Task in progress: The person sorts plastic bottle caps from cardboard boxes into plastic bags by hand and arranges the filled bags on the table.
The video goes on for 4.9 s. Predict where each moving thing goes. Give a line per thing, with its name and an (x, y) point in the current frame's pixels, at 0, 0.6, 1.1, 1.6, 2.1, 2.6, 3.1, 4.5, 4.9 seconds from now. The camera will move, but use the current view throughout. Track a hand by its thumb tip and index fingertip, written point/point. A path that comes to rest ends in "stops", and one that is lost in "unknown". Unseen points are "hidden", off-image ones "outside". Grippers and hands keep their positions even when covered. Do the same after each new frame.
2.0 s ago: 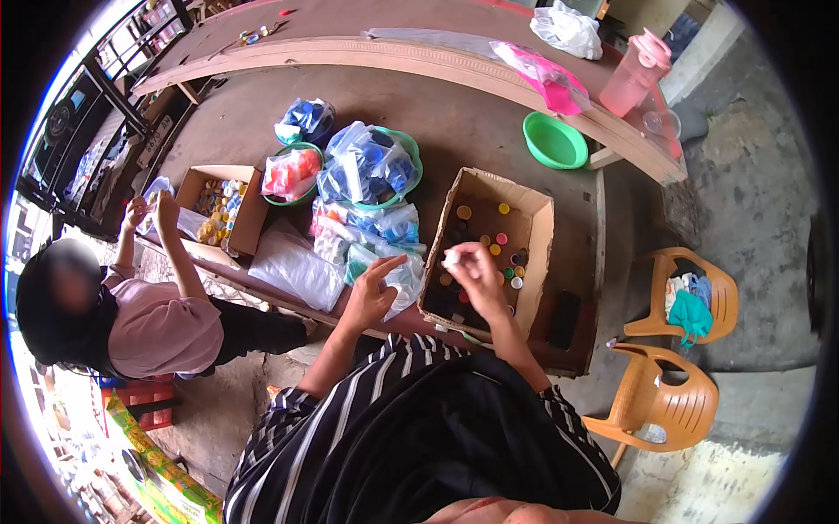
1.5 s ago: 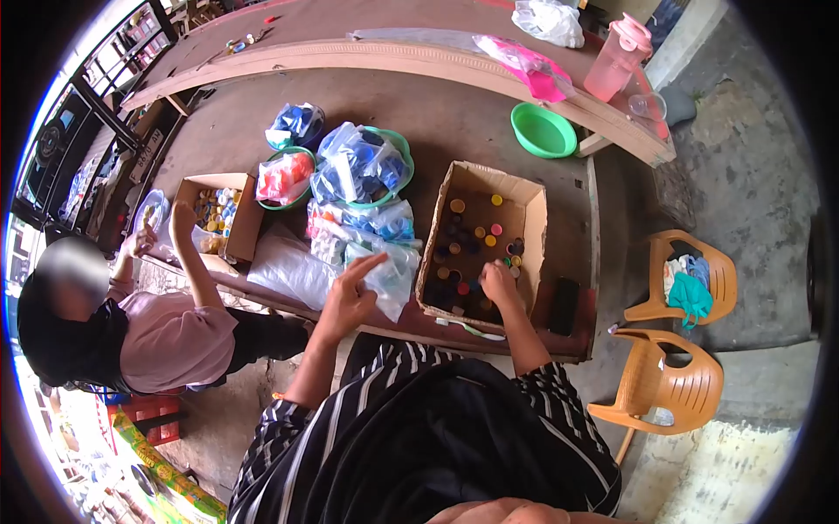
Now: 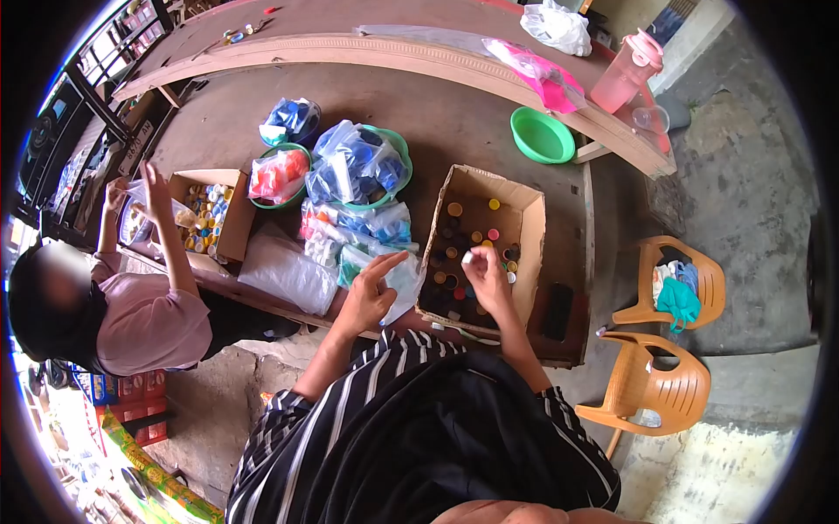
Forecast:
clear plastic bag of white caps: (397, 284) (400, 277) (416, 270) (418, 265) (418, 267) (400, 279) (386, 287) (305, 240) (292, 288)
white bottle cap: hidden hidden hidden (505, 304) (485, 296) (454, 283) (403, 261) hidden hidden
left hand: (386, 293)/(404, 254) (382, 290)/(401, 249) (398, 281)/(418, 243) (398, 280)/(416, 242) (398, 282)/(418, 242) (381, 290)/(397, 247) (376, 288)/(388, 246) (295, 267)/(301, 266) (279, 292)/(284, 279)
right hand: (463, 269)/(474, 255) (496, 285)/(504, 280) (483, 258)/(483, 246) (447, 310)/(462, 306) (487, 293)/(493, 291) (494, 298)/(497, 291) (391, 276)/(392, 243) (320, 246)/(319, 237) (297, 305)/(297, 290)

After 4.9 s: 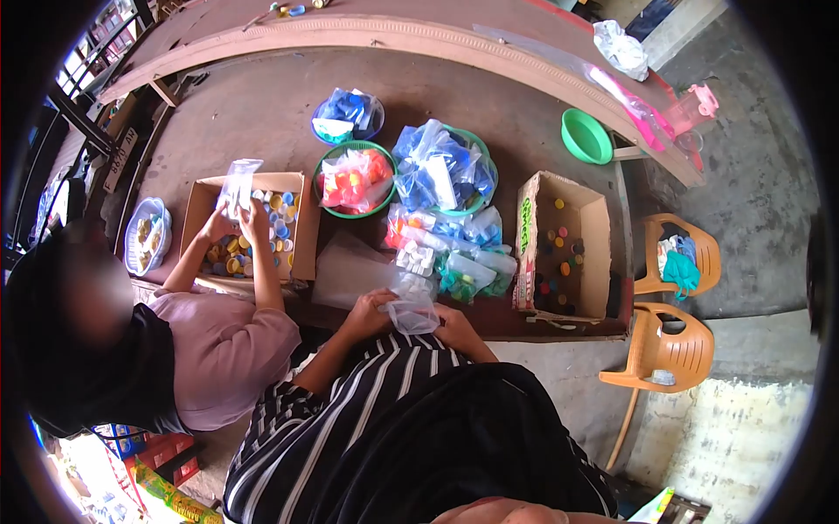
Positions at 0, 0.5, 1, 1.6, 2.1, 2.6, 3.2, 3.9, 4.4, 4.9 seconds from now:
clear plastic bag of white caps: (413, 307) (409, 306) (407, 310) (408, 305) (409, 307) (410, 307) (412, 302) (417, 292) (414, 278) (408, 254)
left hand: (397, 313)/(401, 298) (387, 335)/(384, 339) (383, 331)/(382, 342) (392, 339)/(387, 330) (390, 322)/(380, 315) (395, 332)/(393, 324) (397, 315)/(393, 304) (413, 322)/(429, 305) (412, 295)/(422, 282) (390, 258)/(389, 247)
right hand: (423, 325)/(417, 309) (425, 333)/(423, 336) (413, 346)/(420, 327) (416, 335)/(415, 332) (418, 334)/(427, 324) (420, 336)/(424, 331) (422, 313)/(429, 322) (432, 298)/(430, 308) (453, 304)/(455, 300) (437, 316)/(442, 301)

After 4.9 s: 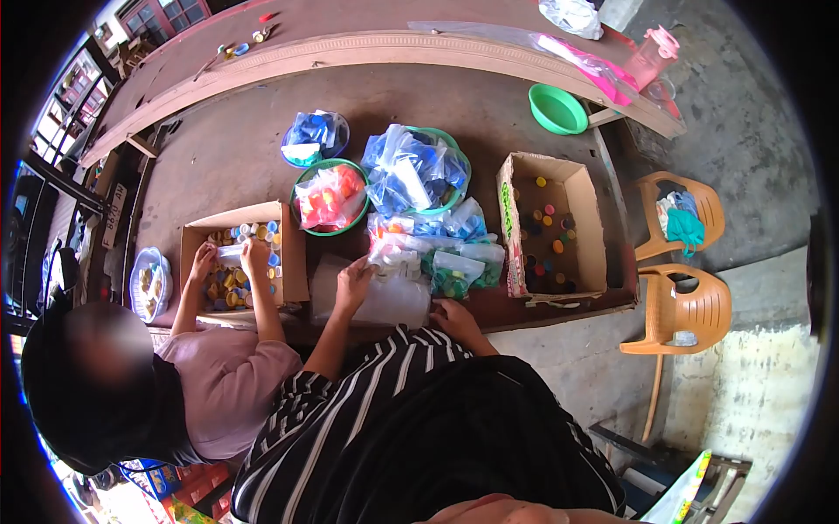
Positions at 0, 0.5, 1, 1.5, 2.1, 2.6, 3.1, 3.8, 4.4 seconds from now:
clear plastic bag of white caps: (391, 261) (363, 261) (424, 275) (443, 282) (455, 279) (461, 265) (458, 269) (451, 285) (446, 284)
left hand: (373, 267)/(371, 256) (351, 272)/(349, 262) (411, 279)/(413, 269) (441, 281)/(445, 272) (450, 299)/(468, 284) (465, 300)/(481, 278) (468, 296)/(480, 271) (401, 297)/(384, 275) (411, 289)/(407, 275)
right hand: (431, 317)/(435, 301) (413, 318)/(403, 297) (445, 307)/(447, 290) (473, 298)/(496, 268) (471, 286)/(498, 259) (487, 306)/(497, 282) (524, 320)/(525, 309) (519, 316)/(525, 307) (471, 282)/(475, 273)

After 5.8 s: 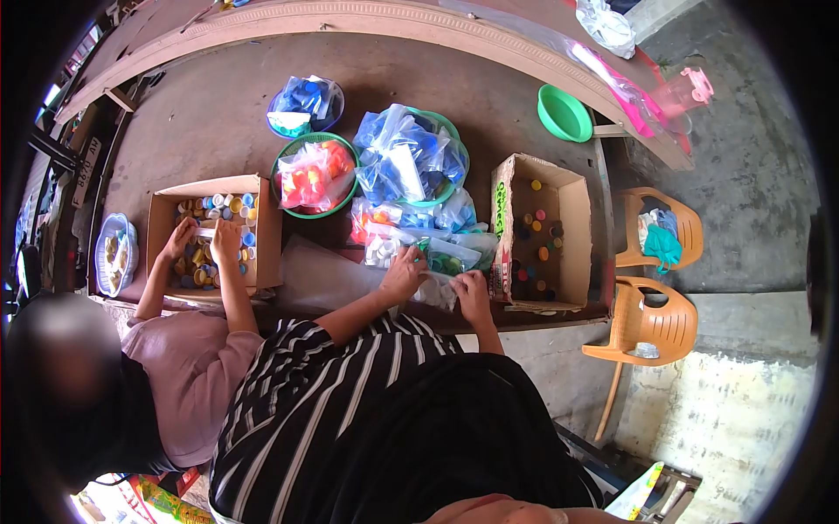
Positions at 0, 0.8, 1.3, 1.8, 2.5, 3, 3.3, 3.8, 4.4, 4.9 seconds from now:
clear plastic bag of white caps: (435, 288) (443, 266) (438, 266) (442, 278) stops
clear plastic bag for dark caps: hidden hidden hidden hidden hidden hidden hidden hidden (365, 289) (393, 294)
left hand: (423, 281)/(425, 269) (433, 301)/(450, 280) (435, 297)/(449, 277) (436, 300)/(452, 280) (439, 296)/(453, 270) (408, 307)/(407, 278) (400, 307)/(396, 291) (393, 299)/(388, 290) (382, 294)/(379, 291) (410, 302)/(404, 301)
right hand: (451, 282)/(458, 279) (450, 265)/(465, 242) (447, 261)/(461, 237) (451, 268)/(468, 245) (461, 304)/(471, 289) (463, 304)/(471, 290) (465, 305)/(473, 293) (466, 305)/(474, 294) (467, 305)/(475, 294) (432, 301)/(438, 292)

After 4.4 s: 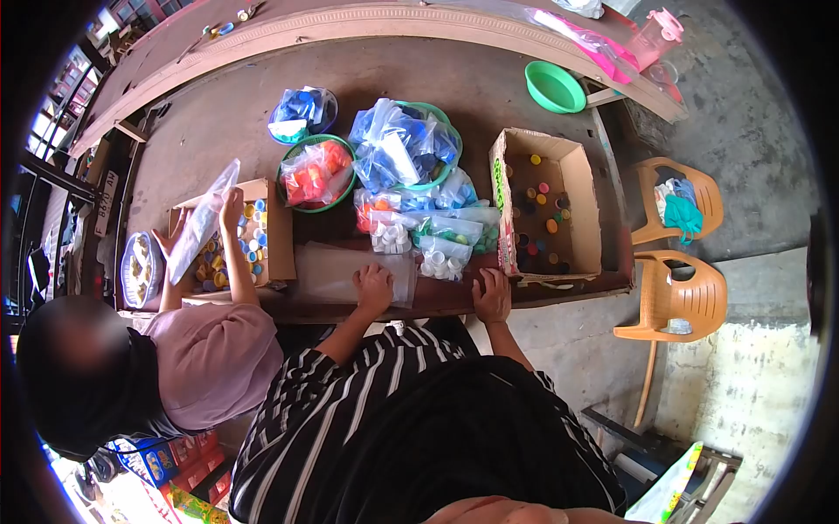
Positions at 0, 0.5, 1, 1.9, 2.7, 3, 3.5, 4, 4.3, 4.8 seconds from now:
clear plastic bag for dark caps: (374, 275) (397, 274) (457, 271) (496, 245) (512, 248) (510, 246) (512, 242) (513, 250) (507, 257) (509, 255)
left hand: (391, 279)/(388, 277) (413, 280)/(408, 279) (443, 267)/(443, 262) (488, 243)/(494, 229) (509, 257)/(512, 229) (507, 257)/(508, 229) (507, 250)/(509, 223) (506, 258)/(509, 232) (505, 268)/(506, 240) (506, 267)/(507, 239)
right hand: (475, 282)/(483, 270) (436, 278)/(442, 269) (485, 270)/(492, 258) (549, 233)/(550, 217) (547, 197)/(549, 192) (540, 230)/(546, 219) (561, 192)/(564, 193) (557, 198)/(560, 200) (541, 204)/(543, 206) (545, 209)/(538, 213)

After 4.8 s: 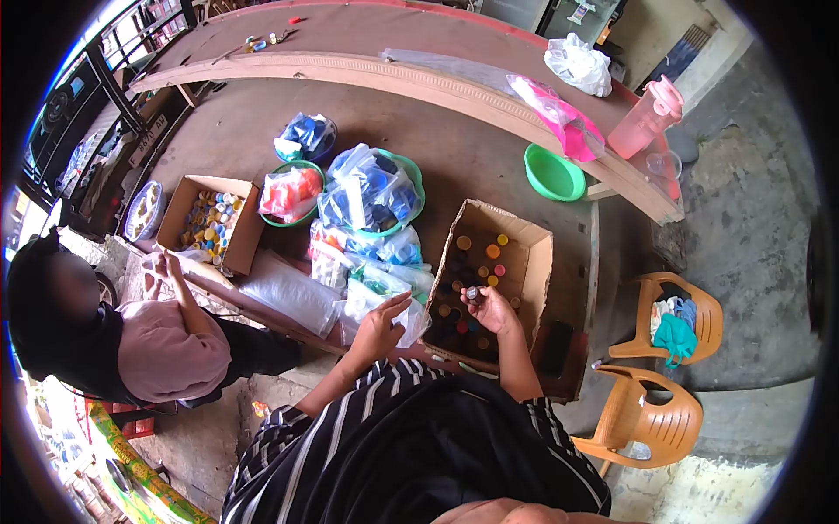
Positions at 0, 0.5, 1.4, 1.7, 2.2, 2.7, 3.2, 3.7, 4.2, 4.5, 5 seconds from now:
clear plastic bag for dark caps: (406, 320) (413, 314) (410, 307) (410, 315) (403, 323) (409, 318) (417, 312) (414, 312) (410, 306) (421, 305) (409, 311)
dark bottle cap: (472, 293) (452, 301) hidden hidden hidden hidden hidden hidden hidden hidden hidden
black bottle cap: hidden hidden hidden hidden hidden hidden hidden hidden hidden (470, 270) (435, 304)
right hand: (481, 289)/(472, 291) (465, 290)/(446, 287) (462, 321)/(465, 308) (453, 312)/(454, 302) (456, 316)/(455, 304) (450, 313)/(440, 295) (453, 311)/(443, 288) (467, 265)/(466, 255) (470, 275)/(473, 269) (471, 287)/(469, 270) (436, 313)/(438, 284)

